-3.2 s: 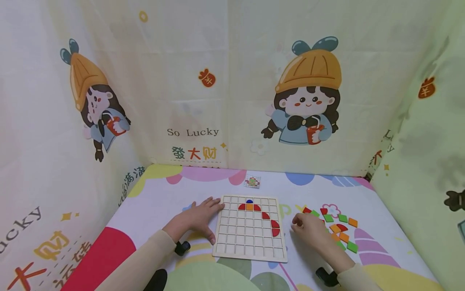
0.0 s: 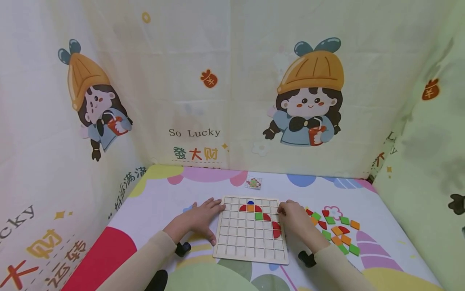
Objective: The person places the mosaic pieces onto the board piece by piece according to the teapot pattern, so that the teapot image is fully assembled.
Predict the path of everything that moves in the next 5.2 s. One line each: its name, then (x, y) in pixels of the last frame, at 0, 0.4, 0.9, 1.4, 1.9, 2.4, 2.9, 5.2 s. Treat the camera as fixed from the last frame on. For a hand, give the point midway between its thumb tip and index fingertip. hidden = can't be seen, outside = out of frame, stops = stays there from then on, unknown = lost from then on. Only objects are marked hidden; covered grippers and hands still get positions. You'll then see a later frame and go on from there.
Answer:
orange square tile: (314, 221) (315, 222) (316, 222) (306, 219) (279, 218) (261, 225) stops
green square tile: (316, 216) (316, 216) (316, 216) (316, 216) (316, 216) (316, 216) (316, 216) (291, 208)
right hand: (279, 217) (303, 221) (318, 226) (305, 225) (278, 224) (263, 229) (259, 229) (290, 212)

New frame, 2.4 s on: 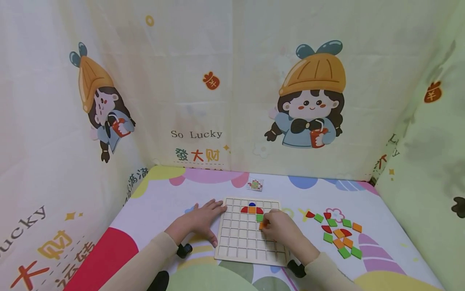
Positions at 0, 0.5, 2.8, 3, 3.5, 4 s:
green square tile: (319, 218) (319, 218) (292, 210) (280, 209) (258, 211) (252, 215)
right hand: (264, 231) (260, 231) (291, 214) (278, 213) (255, 215) (250, 220)

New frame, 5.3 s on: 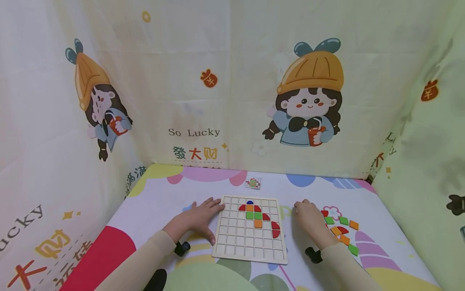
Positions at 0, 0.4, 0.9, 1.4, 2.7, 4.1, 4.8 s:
red quarter-circle tile: hidden hidden (308, 215) (290, 221) (267, 243) stops
green square tile: (325, 235) (325, 235) (325, 235) (325, 235) (325, 235) (324, 234) (311, 227)
right hand: (297, 212) (304, 212) (310, 217) (293, 221) (264, 246) (323, 237) (312, 231)

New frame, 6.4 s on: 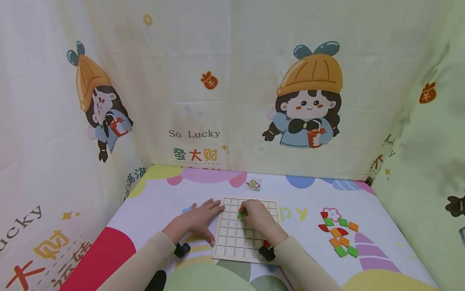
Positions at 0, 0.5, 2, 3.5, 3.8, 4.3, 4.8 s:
red quarter-circle tile: (323, 228) (323, 228) (323, 225) (295, 222) (294, 221) (293, 220) (281, 216)
right hand: (242, 218) (242, 219) (324, 229) (296, 220) (295, 225) (293, 223) (281, 217)

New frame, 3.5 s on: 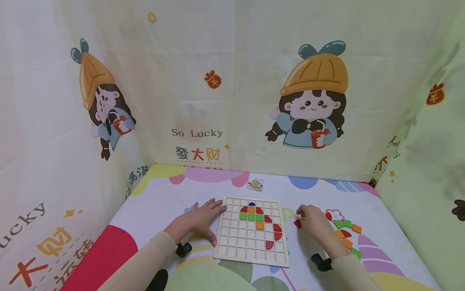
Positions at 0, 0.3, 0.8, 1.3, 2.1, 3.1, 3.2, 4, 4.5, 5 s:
red quarter-circle tile: (298, 223) (297, 222) (296, 221) (284, 217) (252, 217) (235, 231) stops
right hand: (299, 222) (298, 226) (296, 224) (283, 218) (252, 219) (233, 232) (233, 232) (234, 234) (233, 236) (258, 224)

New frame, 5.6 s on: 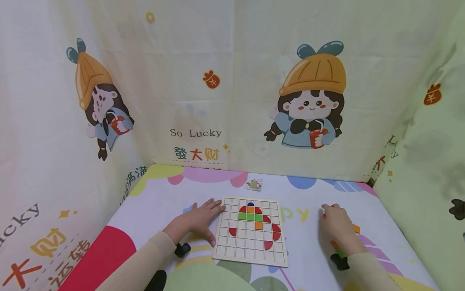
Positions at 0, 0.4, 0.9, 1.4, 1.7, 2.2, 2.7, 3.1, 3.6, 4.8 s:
red quarter-circle tile: (326, 213) (325, 212) (304, 212) (276, 208) (260, 208) (237, 215) (231, 223) stops
right hand: (324, 215) (327, 218) (306, 213) (276, 209) (260, 211) (237, 216) (230, 223) (231, 225) (231, 227) (278, 226)

